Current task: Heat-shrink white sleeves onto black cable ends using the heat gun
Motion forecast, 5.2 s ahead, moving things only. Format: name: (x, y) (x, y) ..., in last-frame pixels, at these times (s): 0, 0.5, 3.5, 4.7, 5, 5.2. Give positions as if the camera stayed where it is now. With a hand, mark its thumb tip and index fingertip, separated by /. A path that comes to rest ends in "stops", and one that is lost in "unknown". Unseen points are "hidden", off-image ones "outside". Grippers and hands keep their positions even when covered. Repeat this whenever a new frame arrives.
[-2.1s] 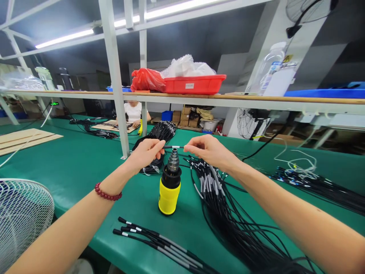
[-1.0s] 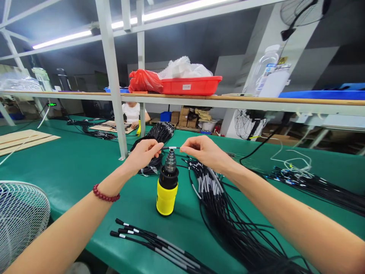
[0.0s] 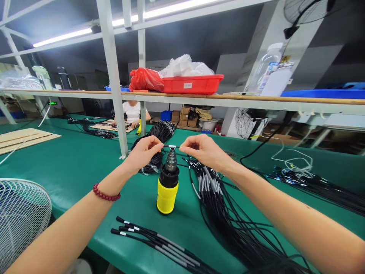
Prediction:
black cable with white and grey sleeves: hidden hidden hidden (167, 205) (178, 184) (174, 153)

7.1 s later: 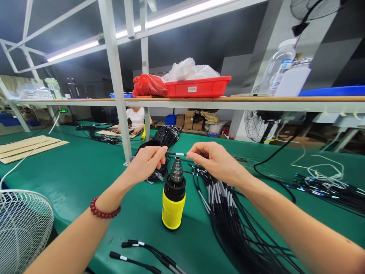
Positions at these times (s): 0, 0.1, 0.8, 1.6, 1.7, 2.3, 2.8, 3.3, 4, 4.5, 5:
black cable with white and grey sleeves: (180, 154) (179, 154) (179, 154) (178, 154) (177, 155) (177, 155) (178, 155) (177, 156) (178, 154) (178, 153) (228, 199)
left hand: (168, 146)/(163, 165) (168, 146)/(163, 165) (171, 151)/(165, 161) (168, 146)/(164, 164) (168, 146)/(162, 163) (168, 147)/(162, 164) (168, 146)/(159, 168) (167, 144)/(157, 167) (170, 152)/(167, 157) (167, 148)/(164, 154) (134, 233)/(134, 226)
right hand: (185, 153)/(192, 162) (185, 153)/(191, 163) (188, 154)/(190, 162) (185, 155)/(189, 162) (186, 154)/(190, 165) (184, 154)/(189, 164) (186, 152)/(190, 165) (185, 153)/(190, 168) (186, 156)/(190, 162) (187, 151)/(192, 161) (222, 195)/(235, 202)

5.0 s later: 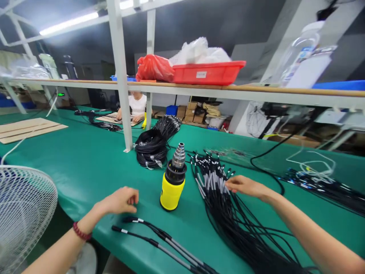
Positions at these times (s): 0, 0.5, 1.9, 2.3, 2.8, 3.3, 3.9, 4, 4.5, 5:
black cable with white and grey sleeves: (182, 247) (182, 245) (185, 139) stops
left hand: (135, 211)/(136, 205) (131, 211)/(134, 213) (174, 135)/(168, 152) (176, 130)/(169, 147) (176, 136)/(171, 144) (174, 130)/(167, 147) (174, 134)/(169, 142) (174, 131)/(169, 145) (176, 138)/(170, 146) (174, 130)/(166, 151)
right hand: (221, 182)/(232, 188) (218, 178)/(219, 180) (193, 136)/(202, 144) (189, 137)/(202, 143) (188, 139)/(200, 144) (191, 139)/(197, 149) (191, 141)/(194, 147) (191, 140)/(194, 146) (193, 141)/(196, 149) (191, 139)/(194, 152)

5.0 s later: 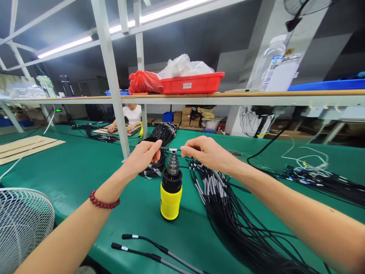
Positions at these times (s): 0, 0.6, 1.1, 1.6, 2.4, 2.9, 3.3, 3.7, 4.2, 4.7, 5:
black cable with white and grey sleeves: (173, 149) (174, 149) (175, 149) (176, 148) (216, 182) hidden hidden hidden hidden hidden hidden
black cable with white and grey sleeves: (182, 261) (182, 261) (182, 261) (182, 261) (180, 261) (188, 230) (175, 155) (173, 149) stops
left hand: (164, 140)/(158, 160) (167, 143)/(160, 157) (167, 143)/(163, 153) (167, 145)/(162, 152) (134, 240)/(132, 237) (131, 201)/(131, 205) (167, 153)/(165, 159) (164, 144)/(157, 161) (167, 143)/(160, 157) (167, 145)/(160, 154) (168, 147)/(161, 152)
right hand: (181, 148)/(185, 159) (181, 148)/(185, 159) (183, 149)/(188, 156) (182, 150)/(188, 155) (214, 178)/(217, 186) (213, 152)/(212, 156) (180, 158)/(185, 167) (181, 147)/(194, 154) (180, 147)/(194, 151) (180, 148)/(194, 152) (182, 148)/(190, 156)

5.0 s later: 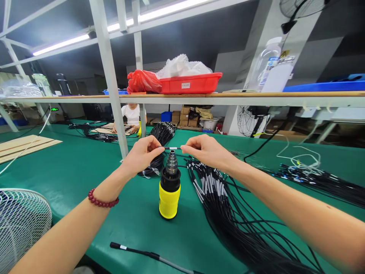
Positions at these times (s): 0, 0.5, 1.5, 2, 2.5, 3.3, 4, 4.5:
black cable with white and grey sleeves: (173, 148) (173, 149) (172, 149) (172, 150) (172, 148) (173, 147) (170, 148) (166, 147)
left hand: (166, 147)/(160, 151) (165, 141)/(157, 158) (164, 142)/(160, 156) (163, 142)/(161, 155) (165, 144)/(162, 151) (165, 140)/(158, 157) (164, 142)/(156, 149) (156, 138)/(143, 154)

